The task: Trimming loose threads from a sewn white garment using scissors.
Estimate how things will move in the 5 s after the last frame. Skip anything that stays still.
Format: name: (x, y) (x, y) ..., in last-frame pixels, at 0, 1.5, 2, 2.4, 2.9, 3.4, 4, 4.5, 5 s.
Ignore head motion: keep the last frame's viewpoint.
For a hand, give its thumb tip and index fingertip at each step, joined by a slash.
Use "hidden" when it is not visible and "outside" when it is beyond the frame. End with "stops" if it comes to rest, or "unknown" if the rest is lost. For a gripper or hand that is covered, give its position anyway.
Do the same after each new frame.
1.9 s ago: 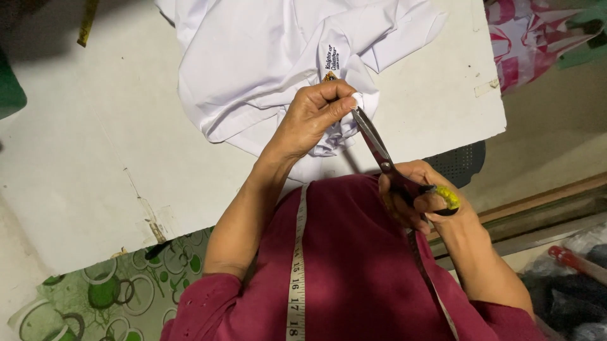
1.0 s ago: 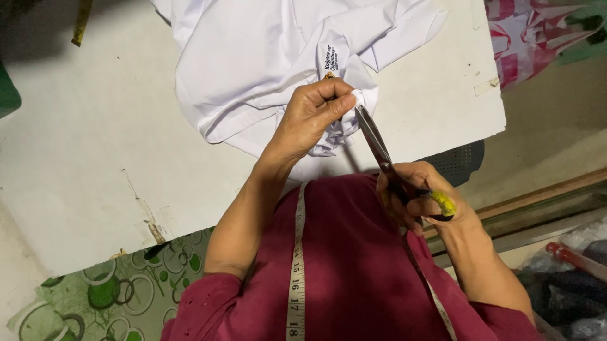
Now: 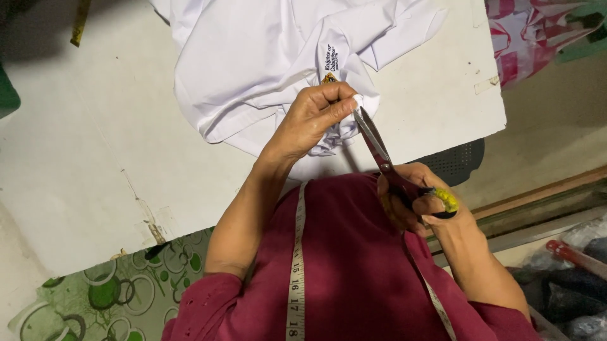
scissors with yellow-wrapped handles: (386, 167) (414, 42) (417, 15) (367, 58) (366, 44) (391, 44) (399, 103) (392, 102) (403, 103)
left hand: (358, 100)/(360, 109) (354, 97)/(358, 106) (352, 93)/(347, 106) (324, 61)/(321, 78) (325, 90)/(327, 96) (328, 84)/(327, 86) (325, 77)/(326, 80) (327, 79)/(329, 83) (324, 79)/(317, 46)
right hand: (416, 210)/(381, 197) (368, 95)/(390, 71) (363, 63)/(396, 33) (342, 105)/(357, 77) (332, 93)/(352, 68) (351, 89)/(376, 62) (431, 111)/(415, 98) (422, 105)/(406, 98) (391, 125)/(403, 112)

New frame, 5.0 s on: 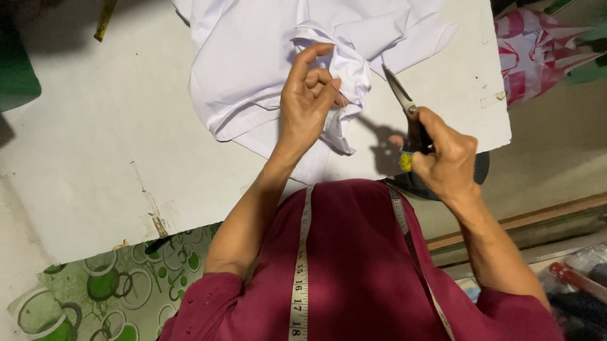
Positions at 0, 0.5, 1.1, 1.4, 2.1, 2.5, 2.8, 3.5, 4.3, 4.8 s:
scissors with yellow-wrapped handles: (412, 110) (384, 91) (396, 112) (386, 129) (386, 124) (390, 125) (403, 122) (387, 152) stops
left hand: (337, 82)/(332, 50) (321, 64)/(321, 64) (334, 77)/(338, 86) (327, 86)/(334, 94) (328, 91)/(334, 100) (339, 107)/(337, 105) (340, 96)/(341, 100) (363, 90)/(361, 98) (362, 87)/(362, 96) (364, 92)/(366, 98)
right hand: (400, 131)/(411, 118) (366, 115)/(380, 99) (394, 132)/(395, 117) (411, 165)/(392, 133) (411, 164)/(397, 130) (410, 166)/(399, 129) (420, 162)/(411, 127) (379, 195)/(377, 176) (379, 191)/(375, 174) (373, 190)/(371, 177)

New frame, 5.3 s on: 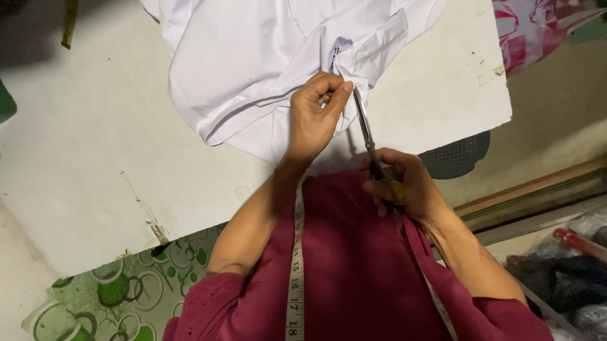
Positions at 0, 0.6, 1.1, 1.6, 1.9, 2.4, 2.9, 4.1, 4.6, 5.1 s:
scissors with yellow-wrapped handles: (370, 147) (365, 145) (366, 148) (366, 145) (366, 147) (370, 143) (372, 142) (372, 143) (372, 145) (406, 131)
right hand: (361, 186)/(360, 172) (356, 187)/(356, 171) (358, 189)/(358, 172) (356, 187)/(357, 170) (357, 186)/(356, 169) (360, 185)/(362, 160) (357, 179)/(367, 158) (358, 186)/(364, 163) (359, 184)/(364, 163) (395, 162)/(404, 136)

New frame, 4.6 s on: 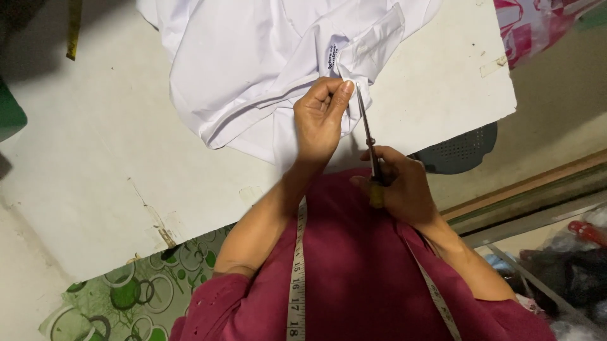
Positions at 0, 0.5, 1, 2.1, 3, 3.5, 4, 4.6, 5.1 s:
white shirt with embroidered logo: (285, 63) (283, 63) (282, 64) (283, 64) (285, 64) (287, 64) (281, 61) (273, 51) (276, 55)
scissors with yellow-wrapped handles: (370, 142) (403, 126) (401, 124) (401, 121) (399, 124) (397, 125) (412, 39) (361, 62) (366, 15)
left hand: (349, 84)/(355, 94) (342, 83)/(348, 88) (344, 89)/(352, 95) (344, 89)/(349, 97) (343, 93)/(348, 98) (344, 93)/(349, 99) (333, 93)/(336, 101) (296, 53)/(311, 42) (319, 79)/(307, 63)
right hand: (358, 182)/(363, 161) (393, 158)/(401, 131) (410, 165)/(403, 128) (422, 151)/(408, 121) (405, 159)/(403, 130) (400, 158)/(400, 127) (375, 101)/(401, 36) (339, 94)/(363, 64) (331, 77)/(352, 49)

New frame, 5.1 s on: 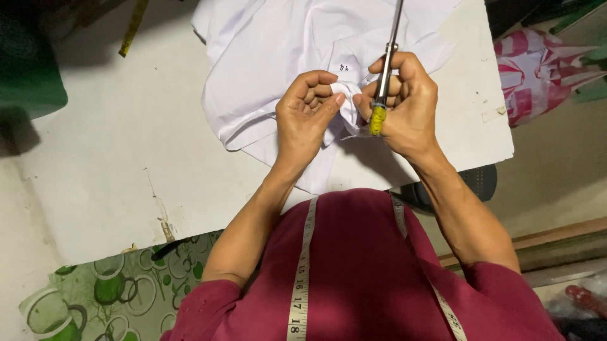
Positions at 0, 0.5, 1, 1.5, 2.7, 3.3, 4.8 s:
scissors with yellow-wrapped handles: (391, 47) (398, 148) (382, 157) (382, 160) (376, 158) stops
left hand: (343, 96)/(334, 81) (340, 94)/(334, 81) (340, 100)/(335, 86) (341, 102)/(337, 91) (344, 109)/(343, 93) (345, 110)/(345, 97) (352, 113)/(344, 102)
right hand: (353, 95)/(375, 74) (385, 191)/(383, 152) (388, 204)/(375, 178) (394, 204)/(376, 183) (382, 199)/(370, 177) (384, 204)/(372, 183) (375, 193)/(365, 167)

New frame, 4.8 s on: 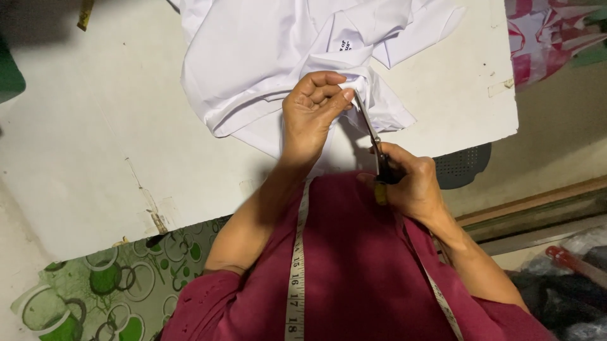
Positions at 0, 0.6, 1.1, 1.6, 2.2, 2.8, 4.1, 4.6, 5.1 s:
scissors with yellow-wrapped handles: (376, 140) (376, 141) (412, 88) (406, 49) (417, 123) (417, 118) (421, 115) (397, 84) (459, 19)
left hand: (351, 92)/(341, 79) (352, 92)/(345, 80) (356, 97)/(351, 81) (361, 99)/(360, 92) (352, 90)/(351, 77) (356, 91)/(354, 79) (354, 91)/(353, 79) (334, 83)/(342, 67) (337, 82)/(330, 100)
right hand: (375, 177)/(365, 151) (365, 177)/(368, 153) (370, 114)/(397, 92) (364, 104)/(389, 73) (439, 158)/(423, 123) (427, 126)/(428, 111) (442, 127)/(428, 117) (380, 116)/(394, 94) (414, 75)/(437, 46)

